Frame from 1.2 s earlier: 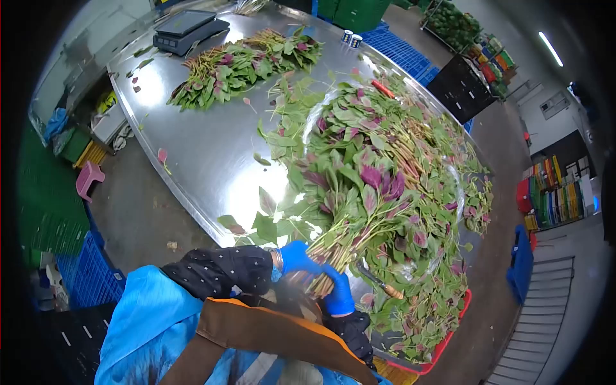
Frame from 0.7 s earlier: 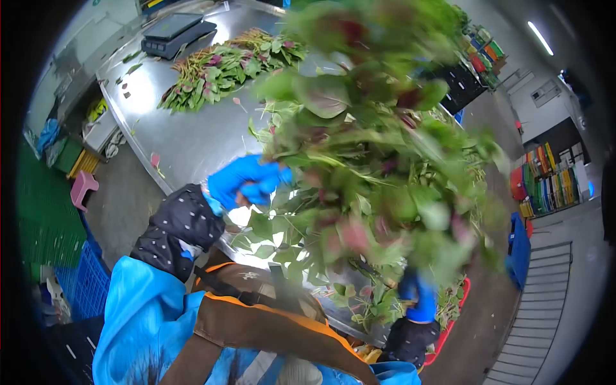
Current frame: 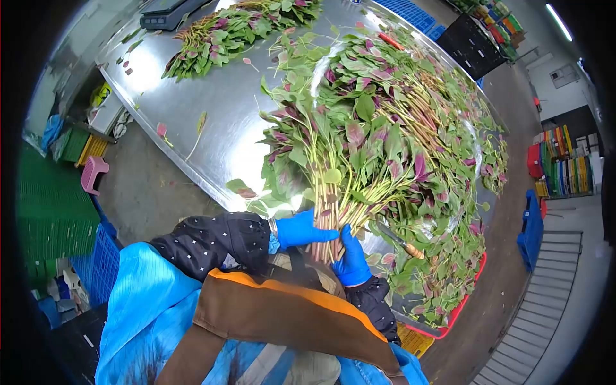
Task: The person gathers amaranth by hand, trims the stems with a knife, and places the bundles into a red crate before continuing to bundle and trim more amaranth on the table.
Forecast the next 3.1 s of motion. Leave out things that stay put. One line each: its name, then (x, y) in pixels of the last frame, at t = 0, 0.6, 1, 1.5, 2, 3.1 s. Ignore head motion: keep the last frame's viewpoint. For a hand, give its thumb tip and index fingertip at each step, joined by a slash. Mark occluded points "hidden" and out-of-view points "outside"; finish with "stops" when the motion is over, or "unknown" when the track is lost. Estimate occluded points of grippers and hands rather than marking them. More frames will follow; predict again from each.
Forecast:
bunch of leafy amaranth: (339, 178) (343, 177) (350, 176) (354, 181) (356, 181) (360, 178)
small green amaranth sprig: hidden hidden hidden hidden (285, 192) (227, 113)
left hand: (338, 236)/(343, 218) (313, 203)/(312, 198) (336, 183)/(341, 147) (310, 180)/(317, 140) (281, 191)/(296, 186) (323, 235)/(314, 226)
right hand: (344, 228)/(329, 217) (315, 247)/(316, 227) (315, 244)/(317, 230) (316, 245)/(322, 224) (318, 245)/(325, 228) (319, 251)/(318, 231)

